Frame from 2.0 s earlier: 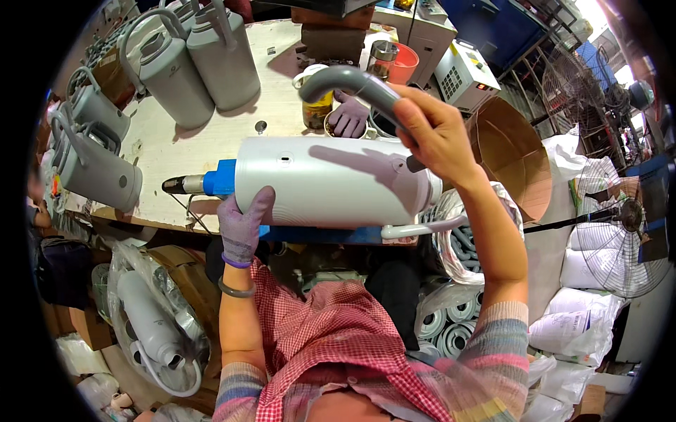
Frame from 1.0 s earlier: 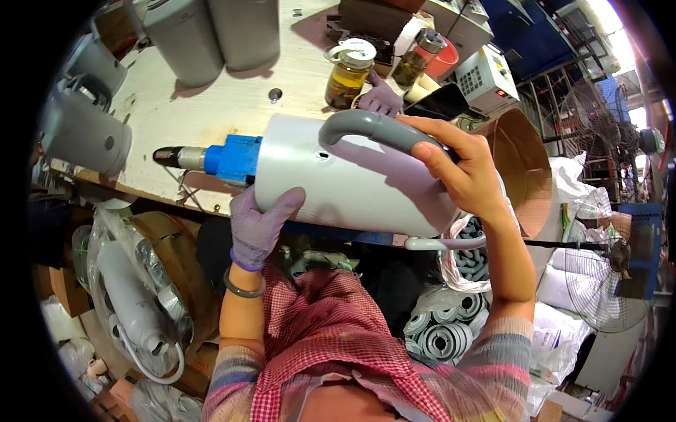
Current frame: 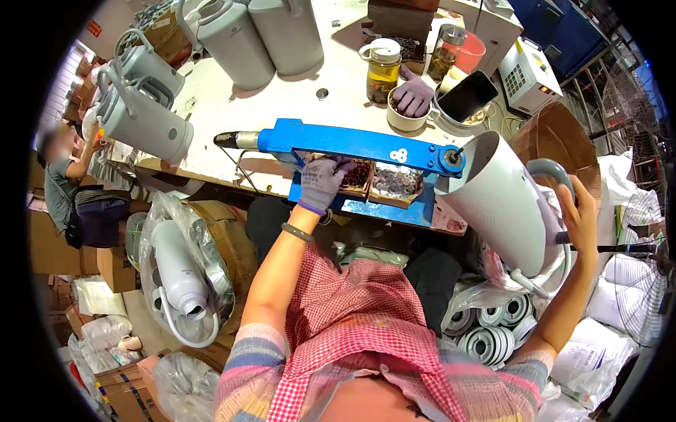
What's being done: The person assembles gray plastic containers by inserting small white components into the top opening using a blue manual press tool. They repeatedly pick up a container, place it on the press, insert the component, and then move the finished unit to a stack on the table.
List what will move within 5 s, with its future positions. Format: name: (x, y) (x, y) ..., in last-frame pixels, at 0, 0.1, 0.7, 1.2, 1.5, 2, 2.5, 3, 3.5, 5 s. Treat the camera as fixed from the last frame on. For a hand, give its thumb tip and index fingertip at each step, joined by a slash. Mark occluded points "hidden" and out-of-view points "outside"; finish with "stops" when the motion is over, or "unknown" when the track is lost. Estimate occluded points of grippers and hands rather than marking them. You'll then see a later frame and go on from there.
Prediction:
gray plastic flask shell: (505, 206) (504, 207) (498, 208) (499, 207) (496, 206) (499, 217) (500, 218) (508, 199) (480, 166) (473, 172)
dark gray curved handle: (563, 181) (562, 183) (550, 202) (542, 204) (543, 209) (550, 219) (547, 222) (548, 179) (500, 138) (491, 139)
left hand: (355, 167)/(348, 164) (350, 168)/(345, 164) (424, 158)/(423, 152) (456, 158)/(454, 148) (409, 150)/(413, 117) (376, 165)/(378, 151) (437, 159)/(444, 145) (453, 159)/(454, 134) (428, 150)/(429, 166) (428, 151)/(428, 176)
right hand: (559, 182)/(558, 184) (557, 187)/(556, 188) (547, 210)/(550, 203) (537, 211)/(540, 204) (541, 214)/(542, 214) (546, 224)/(548, 227) (543, 228)/(548, 233) (553, 183)/(556, 195) (496, 136)/(512, 149) (486, 141)/(507, 151)

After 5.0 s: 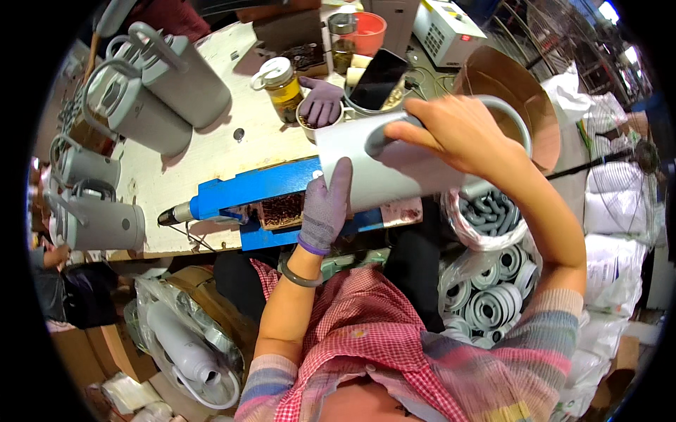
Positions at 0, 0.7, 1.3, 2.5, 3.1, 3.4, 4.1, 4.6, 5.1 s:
gray plastic flask shell: (396, 164) (454, 335) (335, 249) (288, 308) (276, 300) (258, 320) (272, 298) (283, 299) (229, 334)
dark gray curved handle: (401, 123) (501, 257) (303, 172) (240, 261) (215, 254) (232, 265) (211, 250) (228, 254) (186, 325)
round gray base cap: hidden hidden (507, 281) (387, 265) (361, 262) (331, 296) (378, 222) (365, 265) (321, 246)
left hand: (343, 159)/(356, 181) (395, 277)/(406, 268) (230, 288)/(247, 272) (221, 339)/(226, 319) (191, 342)/(201, 321) (199, 342)/(211, 323) (202, 345)/(206, 326) (203, 338)/(214, 320) (168, 383)/(158, 365)
right hand: (393, 131)/(426, 127) (502, 265)/(491, 261) (499, 304)/(513, 288) (377, 366)/(384, 322) (358, 370)/(352, 326) (376, 376)/(366, 343) (362, 321)/(375, 275) (360, 366)/(361, 321) (327, 311)/(310, 269)

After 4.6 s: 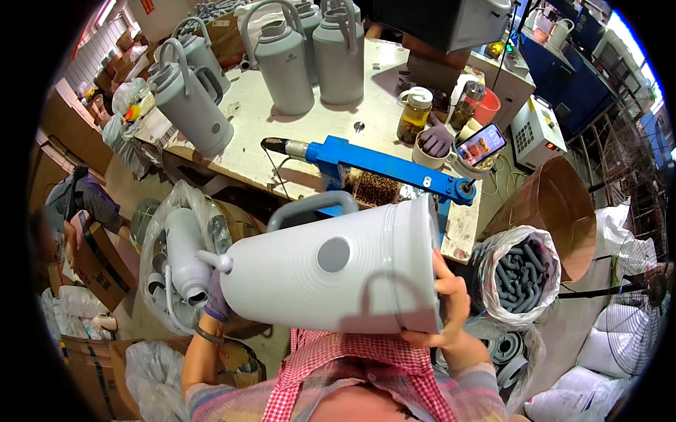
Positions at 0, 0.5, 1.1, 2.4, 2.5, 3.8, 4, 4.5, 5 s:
gray plastic flask shell: (322, 271) (280, 258) (177, 171) (207, 117) stops
dark gray curved handle: (311, 203) (261, 218) (220, 140) (230, 82) stops
round gray base cap: (423, 266) (393, 238) (235, 201) (232, 147) stops
gray plastic flask shell: (285, 74) (285, 74) (285, 74) (350, 105) (369, 115) (524, 273) (516, 270) (499, 274) (500, 264)
left hand: (228, 257)/(249, 250) (170, 265)/(171, 246) (121, 134)/(110, 128) (232, 152)/(227, 129) (248, 160)/(242, 132) (400, 202)/(400, 197) (414, 204)/(413, 197) (471, 184)/(467, 178) (450, 192)/(454, 163)
right hand: (397, 332)/(427, 285) (394, 274)/(385, 244) (289, 228)/(288, 220) (473, 88)/(489, 45) (491, 105)/(509, 63) (547, 322)/(554, 315) (544, 322)/(551, 315) (541, 322)/(543, 311) (548, 315)/(548, 304)

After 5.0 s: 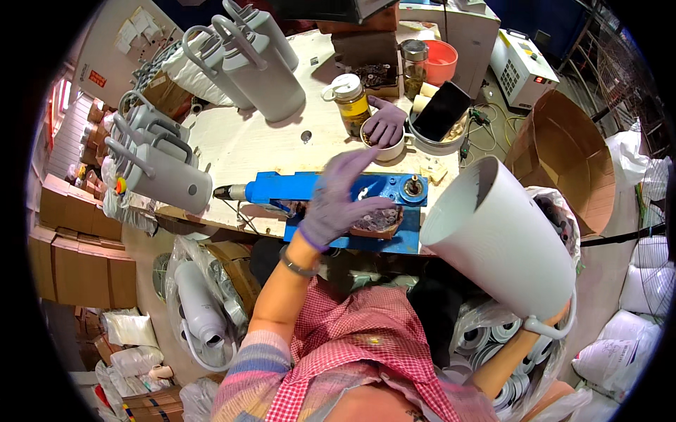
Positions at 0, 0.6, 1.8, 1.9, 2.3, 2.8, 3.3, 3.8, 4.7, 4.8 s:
gray plastic flask shell: (505, 239) (510, 245) (442, 203) (399, 196) (362, 189) (361, 189) (363, 197) (353, 194) (365, 191) (360, 189)
dark gray curved handle: hidden hidden hidden hidden hidden hidden hidden (569, 243) (547, 262) (553, 253)
left hand: (393, 199)/(386, 163) (359, 207)/(359, 191) (350, 213)/(358, 200) (306, 209)/(317, 206) (277, 201)/(284, 200) (290, 218)/(285, 217) (283, 214)/(279, 207) (274, 209)/(268, 195) (297, 188)/(297, 180) (298, 186)/(299, 179)
right hand: (564, 299)/(564, 283) (565, 303)/(566, 290) (556, 216)/(545, 199) (518, 202)/(509, 184) (470, 192)/(465, 175) (468, 194)/(463, 175) (535, 223)/(540, 219) (556, 255)/(563, 253) (549, 272)/(552, 268) (551, 264)/(555, 258)

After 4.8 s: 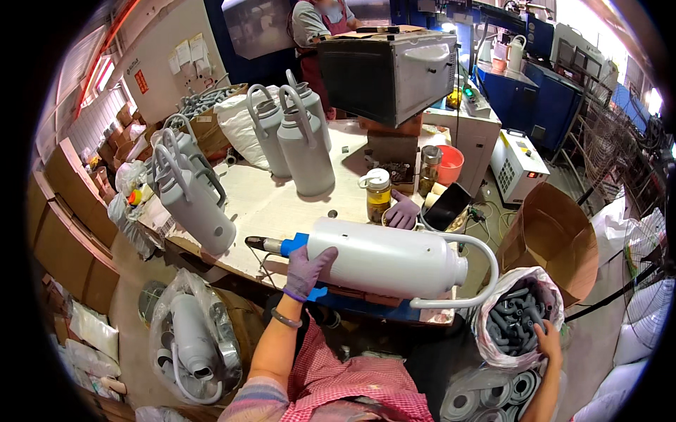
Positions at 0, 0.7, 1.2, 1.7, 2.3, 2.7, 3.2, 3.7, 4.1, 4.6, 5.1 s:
gray plastic flask shell: (382, 260) (383, 257) (379, 257) (375, 251) (371, 250) (372, 252) (394, 258) (480, 296) (476, 292) (473, 295) (470, 297)
dark gray curved handle: (538, 320) (417, 170) (392, 201) (396, 194) (385, 213) (382, 220) (405, 205) (530, 256) (524, 267) (521, 274) (518, 277)
left hand: (334, 249)/(332, 245) (339, 249)/(335, 243) (338, 250)/(334, 247) (338, 252)/(334, 248) (339, 257)/(334, 251) (339, 258)/(335, 253) (316, 271)/(315, 256) (387, 278)/(377, 267) (370, 280)/(363, 280) (371, 284)/(363, 278) (373, 282)/(372, 275)
right hand: (536, 329)/(540, 324) (437, 185)/(430, 194) (400, 205)/(399, 204) (406, 205)/(404, 204) (395, 220)/(394, 212) (393, 226)/(392, 219) (395, 217)/(408, 208) (524, 260)/(525, 254) (520, 274)/(521, 263) (518, 280)/(519, 268) (514, 284)/(516, 271)

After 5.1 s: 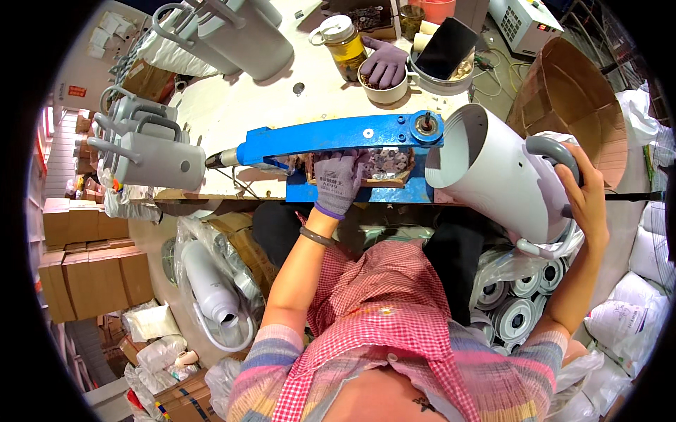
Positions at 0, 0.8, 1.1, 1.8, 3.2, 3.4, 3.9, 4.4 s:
gray plastic flask shell: (499, 176) (496, 178) (496, 179) (503, 176) (502, 181) (500, 183) (504, 183) (507, 153)
dark gray curved handle: (563, 156) (559, 161) (557, 164) (553, 162) (546, 163) (545, 164) (551, 167) (542, 103)
small white washer: (369, 133) (369, 133) (369, 133) hidden hidden hidden (431, 118) (427, 114)
left hand: (366, 160)/(362, 152) (366, 162)/(359, 151) (376, 158)/(372, 149) (406, 115)/(410, 103) (385, 123)/(398, 88) (366, 146)/(372, 123) (424, 121)/(422, 101) (411, 135)/(392, 85)
right hand: (558, 166)/(559, 147) (552, 172)/(555, 154) (550, 174)/(553, 156) (546, 174)/(550, 155) (541, 176)/(543, 156) (539, 177)/(541, 157) (545, 177)/(549, 160) (542, 112)/(544, 113)

